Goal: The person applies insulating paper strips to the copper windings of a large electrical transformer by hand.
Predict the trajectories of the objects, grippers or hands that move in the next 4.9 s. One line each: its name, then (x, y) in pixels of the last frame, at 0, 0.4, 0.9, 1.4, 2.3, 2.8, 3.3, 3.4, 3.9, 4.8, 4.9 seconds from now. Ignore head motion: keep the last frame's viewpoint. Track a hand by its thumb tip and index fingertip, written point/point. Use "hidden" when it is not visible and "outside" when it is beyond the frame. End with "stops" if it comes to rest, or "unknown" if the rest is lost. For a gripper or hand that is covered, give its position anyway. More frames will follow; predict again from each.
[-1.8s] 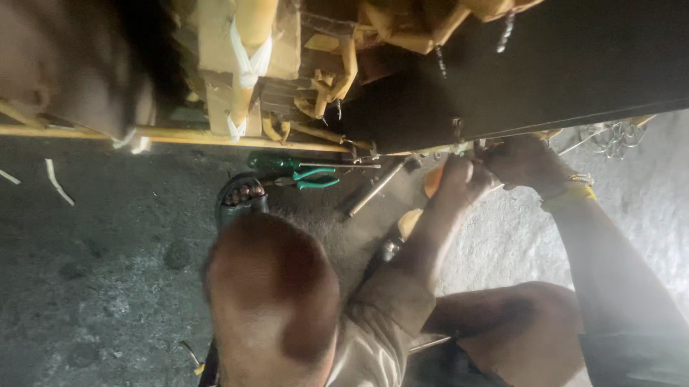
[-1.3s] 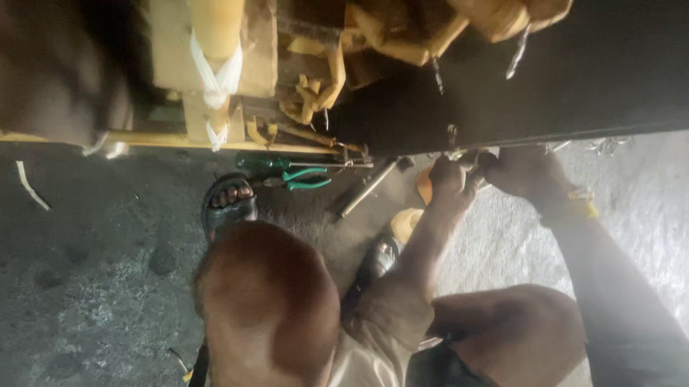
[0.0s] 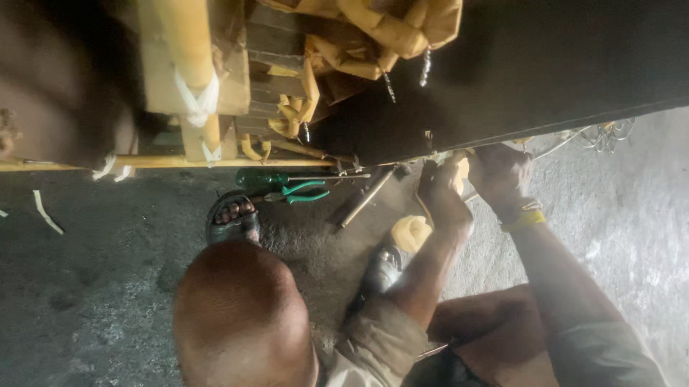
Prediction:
left hand: (456, 159)/(448, 159) (470, 154)/(477, 148) (463, 157)/(467, 148) (462, 156)/(462, 146) (460, 151)/(464, 150) (455, 159)/(460, 151) (455, 169)/(433, 162) (456, 165)/(429, 165) (454, 170)/(444, 149) (454, 153)/(465, 154) (453, 154)/(463, 156)
right hand: (467, 146)/(478, 151) (480, 141)/(478, 144) (477, 155)/(474, 145) (406, 266)/(416, 254) (401, 259)/(408, 258) (472, 182)/(494, 170) (463, 156)/(464, 144) (463, 159)/(462, 150) (468, 152)/(470, 140) (477, 191)/(469, 156) (472, 192)/(466, 164)

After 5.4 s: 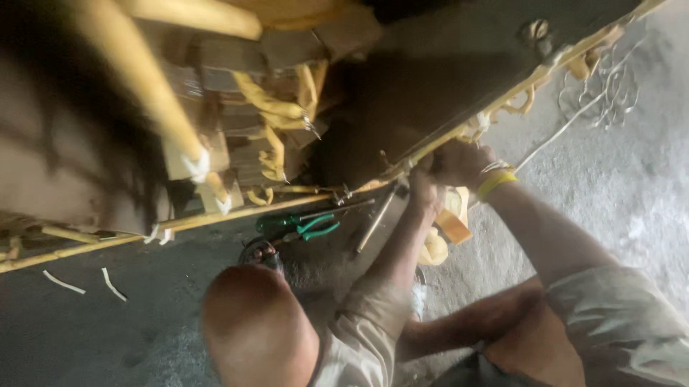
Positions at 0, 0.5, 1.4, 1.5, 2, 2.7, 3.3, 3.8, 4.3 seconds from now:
left hand: (429, 153)/(443, 149) (437, 150)/(446, 149) (424, 161)/(435, 158) (428, 163)/(433, 154) (429, 167)/(435, 156) (428, 160)/(434, 161) (438, 192)/(434, 176) (444, 175)/(433, 166) (437, 169)/(438, 177)
right hand: (434, 172)/(433, 156) (468, 223)/(472, 192) (437, 161)/(439, 158) (444, 154)/(442, 152) (450, 148)/(455, 145) (475, 171)/(478, 160) (479, 184)/(479, 173) (467, 178)/(470, 171) (482, 185)/(487, 177)

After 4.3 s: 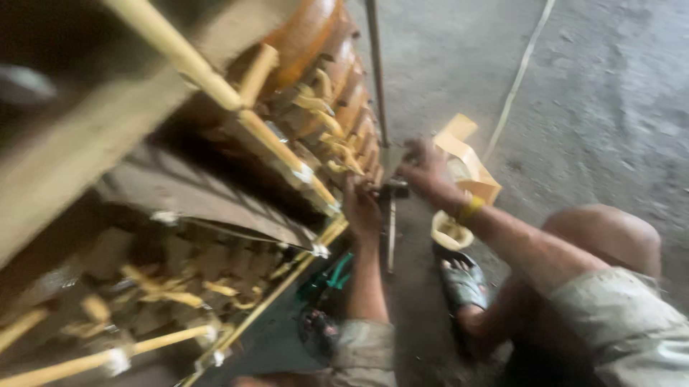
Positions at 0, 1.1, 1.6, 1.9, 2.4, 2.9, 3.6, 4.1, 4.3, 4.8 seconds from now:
long tan insulating paper strip: (474, 172) (474, 172) (432, 156) (438, 157) (365, 229) (335, 318) (369, 255) (362, 254) (363, 254) (393, 222)
folded tan insulating paper piece: hidden hidden hidden hidden hidden hidden (335, 322) (329, 322) (330, 328) (314, 341)
left hand: (355, 177)/(368, 178) (372, 185)/(349, 178) (352, 181)/(352, 172) (346, 186)/(338, 177) (325, 295)/(332, 275) (322, 359)/(280, 305) (317, 303)/(316, 298) (292, 304)/(297, 301) (296, 302)/(301, 302) (282, 304)/(269, 284)
right hand: (403, 164)/(412, 145) (429, 190)/(427, 180) (442, 160)/(434, 125) (445, 133)/(441, 96) (359, 327)/(341, 297) (349, 343)/(329, 312) (384, 230)/(381, 220) (391, 217)/(390, 209) (393, 208)/(394, 203) (410, 210)/(408, 191)

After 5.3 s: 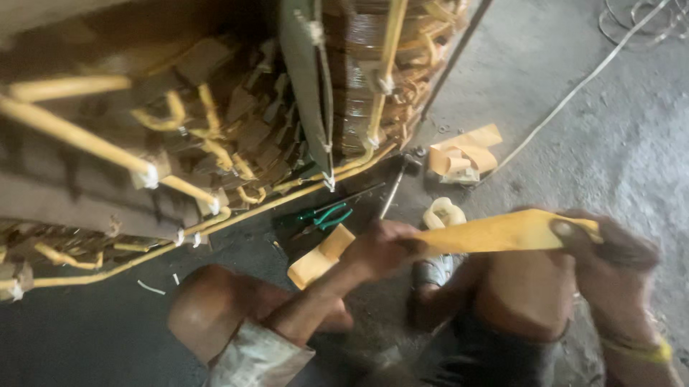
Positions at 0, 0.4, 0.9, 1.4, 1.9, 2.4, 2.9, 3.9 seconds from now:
long tan insulating paper strip: (501, 232) (485, 247) (476, 249) (474, 249) (489, 249) (524, 255) outside (527, 233)
left hand: (428, 248)/(428, 239) (410, 227)/(413, 221) (379, 222)/(407, 226) (387, 223)/(402, 221) (421, 226)/(404, 221) (480, 241)/(473, 212) (518, 251)/(508, 213) (404, 251)/(405, 254)
right hand: (554, 229)/(553, 220) (565, 260)/(561, 250) (570, 279)/(565, 269) (571, 270)/(563, 266) (563, 253)/(582, 248) (571, 243)/(582, 236) (533, 243)/(538, 220) (571, 211)/(591, 183)

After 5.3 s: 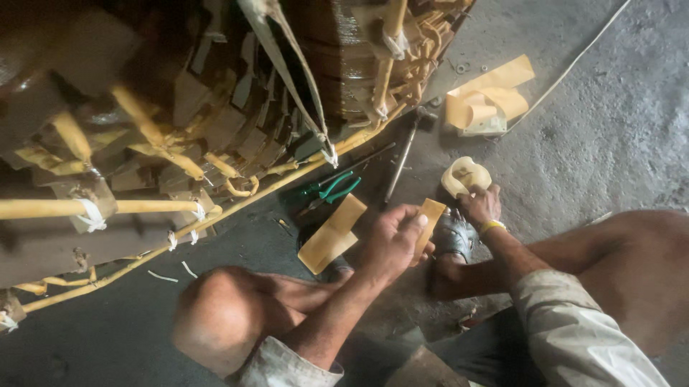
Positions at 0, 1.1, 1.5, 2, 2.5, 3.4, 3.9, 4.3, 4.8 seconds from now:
long tan insulating paper strip: (427, 224) (428, 250) (435, 230) (448, 155) (445, 93) (465, 101) (457, 104) (441, 109) (454, 95)
left hand: (423, 218)/(428, 218) (425, 230)/(434, 208) (427, 186)/(441, 171) (427, 113)/(426, 96) (454, 75)/(453, 61) (463, 69)/(452, 57) (442, 74)/(436, 58) (444, 72)/(437, 57) (439, 80)/(438, 73)
right hand: (461, 197)/(469, 193) (432, 226)/(425, 216) (446, 174)/(423, 169) (432, 134)/(420, 112) (426, 102)/(411, 82) (429, 67)/(430, 64) (461, 59)/(446, 56) (452, 89)/(422, 90) (461, 68)/(454, 67)

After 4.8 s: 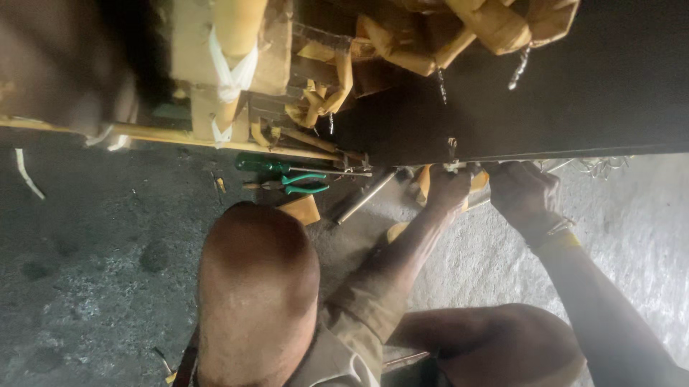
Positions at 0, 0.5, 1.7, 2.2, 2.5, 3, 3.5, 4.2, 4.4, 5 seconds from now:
long tan insulating paper strip: (478, 181) (474, 189) (458, 191) (467, 164) (466, 165) (485, 173) (483, 218) (480, 202) (466, 189) (459, 172)
left hand: (476, 165)/(477, 160) (472, 174)/(471, 174) (440, 158)/(464, 153) (463, 170)/(461, 159) (471, 163)/(476, 162) (479, 160)/(482, 165) (483, 184)/(479, 194) (464, 164)/(478, 157) (467, 161)/(474, 155) (466, 160)/(468, 153)
right hand: (497, 167)/(491, 164) (493, 165)/(482, 156) (480, 190)/(485, 171) (457, 176)/(464, 165) (481, 190)/(492, 183) (483, 181)/(494, 189) (497, 177)/(489, 179) (523, 174)/(505, 163) (505, 195)/(493, 187) (497, 198)/(483, 154)

